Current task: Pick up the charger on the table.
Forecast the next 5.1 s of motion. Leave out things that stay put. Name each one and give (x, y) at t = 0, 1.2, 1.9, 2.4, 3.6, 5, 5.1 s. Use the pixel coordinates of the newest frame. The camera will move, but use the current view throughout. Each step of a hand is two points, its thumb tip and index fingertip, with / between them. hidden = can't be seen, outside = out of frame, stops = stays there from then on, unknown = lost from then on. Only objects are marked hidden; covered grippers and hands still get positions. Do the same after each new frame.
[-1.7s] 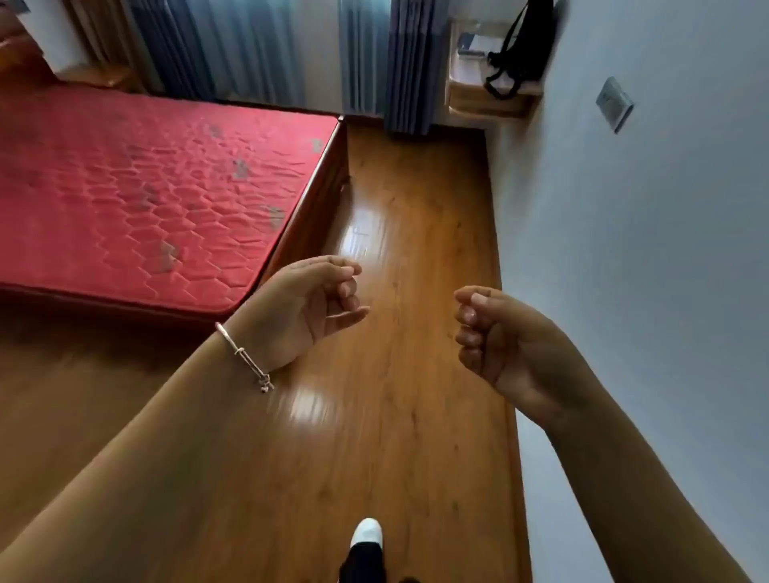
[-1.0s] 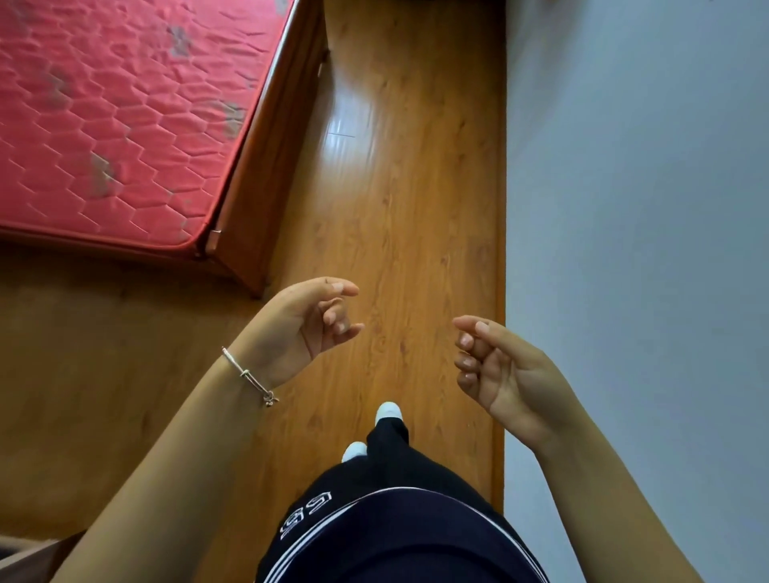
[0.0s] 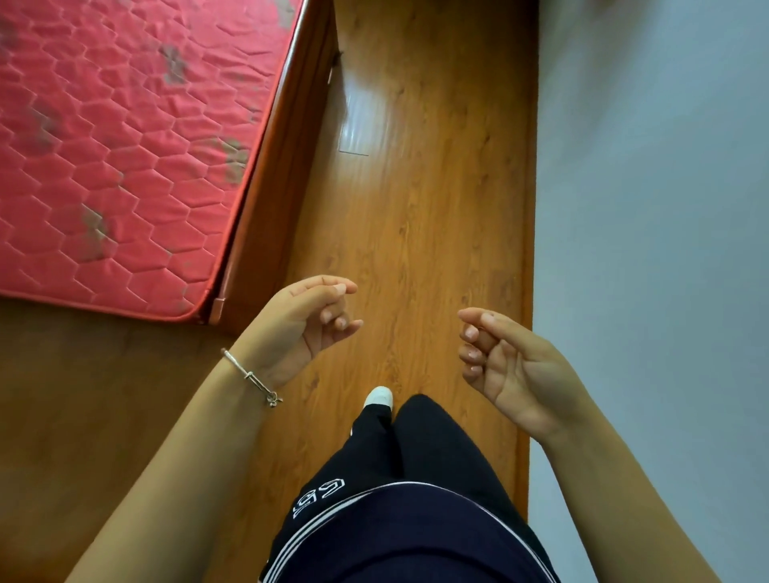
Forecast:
left hand: (343, 290)/(355, 291) (369, 18)/(379, 9) outside outside outside outside outside
right hand: (482, 319)/(457, 319) (485, 27)/(465, 25) outside outside outside outside outside

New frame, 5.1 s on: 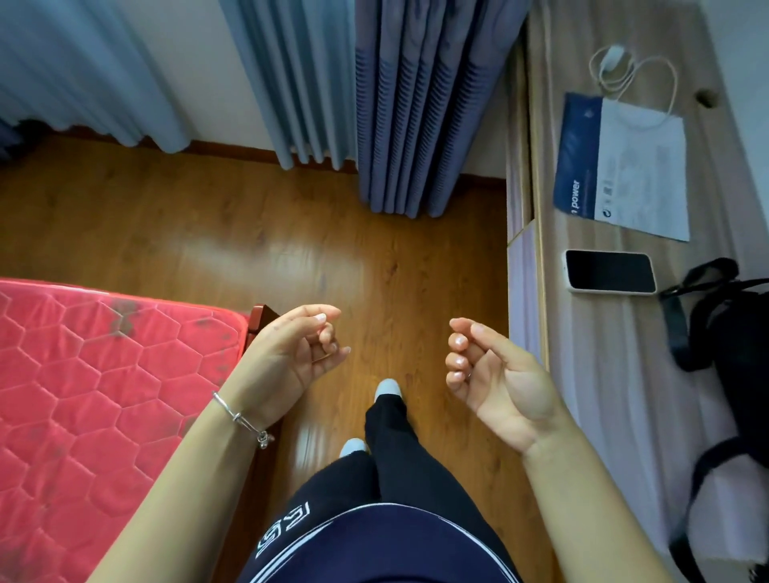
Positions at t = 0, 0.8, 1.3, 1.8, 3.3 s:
left hand: (325, 318)/(338, 312) (304, 162)/(315, 154) (330, 87)/(339, 80) (460, 26)/(468, 30) (636, 24)/(645, 21)
right hand: (472, 328)/(447, 324) (431, 171)/(411, 163) (433, 98)/(417, 90) (545, 49)/(535, 39) (690, 40)/(687, 31)

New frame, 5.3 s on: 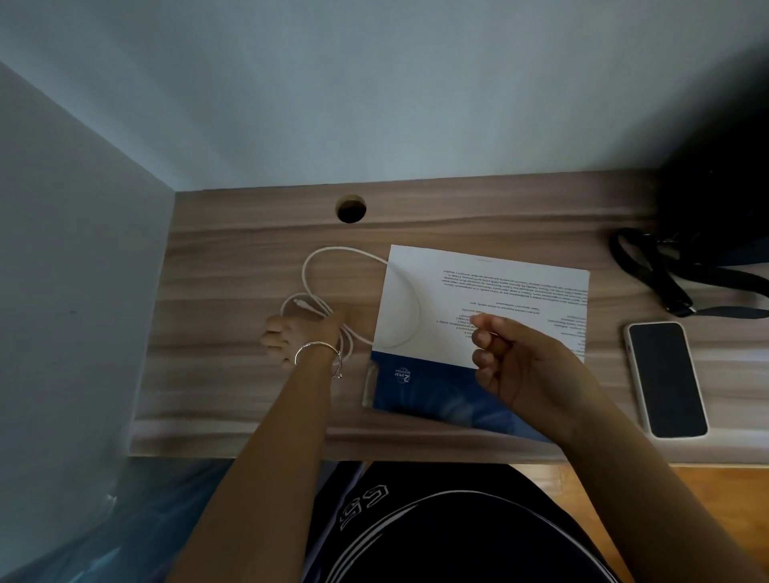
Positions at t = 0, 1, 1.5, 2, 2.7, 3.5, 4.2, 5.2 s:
white charger with cable: (324, 305) (326, 347) (314, 349) (339, 356) (369, 364) (396, 370) (400, 377) (391, 376)
left hand: (345, 313)/(288, 328) (326, 344)/(304, 336) (315, 342)/(293, 334) (353, 340)/(328, 331) (365, 352)/(360, 354) (405, 359)/(399, 354) (415, 370)/(406, 360) (404, 362)/(399, 355)
right hand: (488, 324)/(468, 323) (498, 333)/(480, 331) (500, 330)/(483, 328) (486, 323)/(473, 322) (476, 341)/(457, 346) (470, 335)/(444, 351) (465, 330)/(435, 351) (471, 334)/(440, 350)

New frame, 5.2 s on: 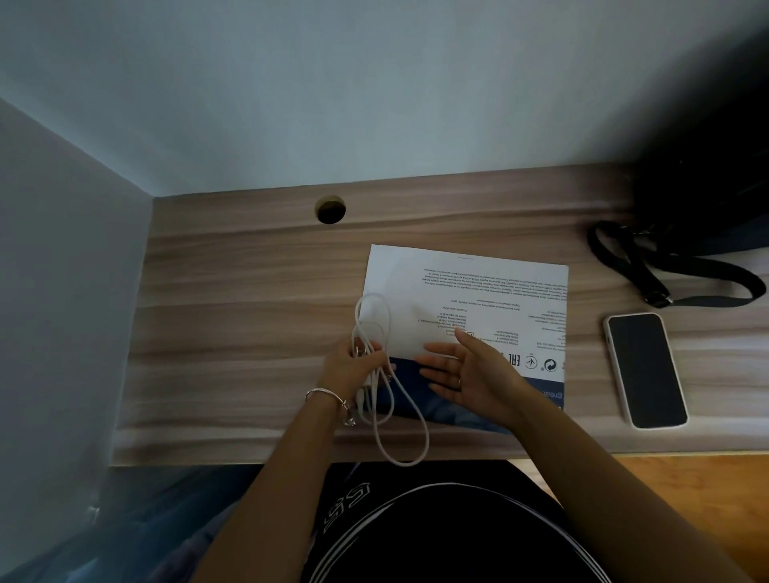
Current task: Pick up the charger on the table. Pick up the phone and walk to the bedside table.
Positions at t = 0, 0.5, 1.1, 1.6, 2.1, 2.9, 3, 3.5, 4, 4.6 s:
white charger with cable: (374, 375) (369, 366) (425, 358) (508, 363) (536, 366) (545, 360) (544, 360) (535, 351) (609, 354) outside
smartphone in white case: (646, 370) (646, 370) (646, 370) (646, 370) (646, 367) (643, 370) (647, 370) (643, 371) (747, 422) outside
left hand: (387, 361)/(381, 353) (386, 346)/(382, 341) (446, 335)/(445, 328) (528, 343)/(520, 334) (556, 346)/(549, 341) (563, 341)/(562, 338) (561, 340)/(561, 337) (555, 334)/(557, 328) (638, 334)/(649, 348) outside
right hand: (452, 331)/(422, 347) (462, 330)/(433, 341) (543, 360)/(510, 359) (630, 358)/(614, 353) (653, 363)/(676, 358) (656, 353)/(660, 352) (662, 351)/(655, 352) (651, 355)/(647, 347) outside/(740, 413) outside

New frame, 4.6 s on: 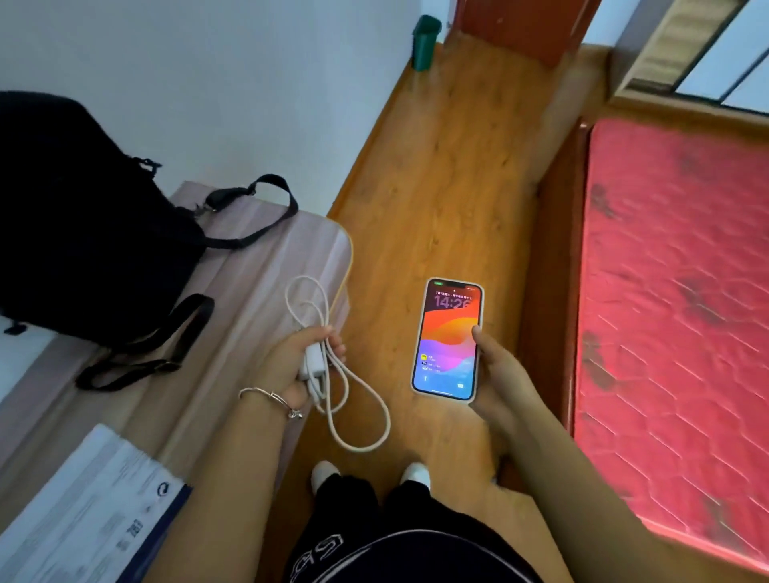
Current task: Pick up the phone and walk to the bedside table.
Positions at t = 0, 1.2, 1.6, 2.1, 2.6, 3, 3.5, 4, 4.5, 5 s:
white charger with cable: (320, 362) (394, 209) (416, 181) (477, 128) (489, 87) (494, 46) (521, 5) outside outside outside
smartphone in white case: (448, 340) (517, 229) (522, 199) (565, 155) (564, 120) (561, 64) (575, 13) outside outside outside
left hand: (331, 332)/(334, 336) (406, 192)/(407, 193) (427, 165)/(429, 168) (486, 115)/(488, 116) (496, 75)/(499, 76) (502, 39)/(505, 37) outside outside outside outside
right hand: (465, 329)/(443, 334) (535, 213)/(512, 224) (539, 180)/(516, 201) (582, 138)/(556, 155) (579, 109)/(561, 116) (576, 48)/(558, 64) outside/(573, 10) outside outside outside

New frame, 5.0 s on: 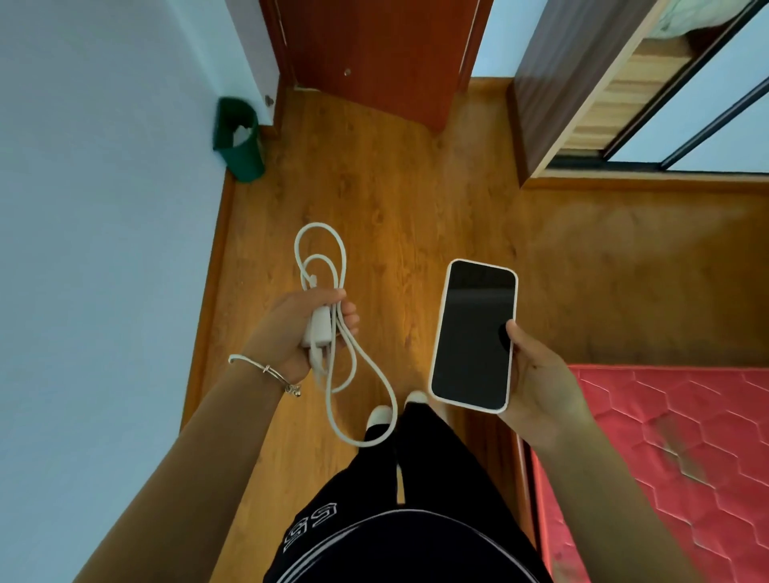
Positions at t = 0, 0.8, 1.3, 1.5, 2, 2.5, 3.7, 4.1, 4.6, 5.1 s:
white charger with cable: (324, 328) (394, 113) (393, 22) outside outside outside outside outside outside outside
smartphone in white case: (473, 335) (516, 124) (498, 66) (497, 37) (572, 44) (678, 62) outside outside outside outside
left hand: (346, 290)/(349, 302) (411, 91)/(416, 89) (417, 9)/(418, 8) outside outside outside outside outside outside outside
right hand: (503, 325)/(471, 315) (544, 106)/(513, 116) (522, 49)/(495, 66) (519, 34)/(500, 28) (592, 34)/(569, 49) (701, 62)/(679, 62) outside outside outside outside

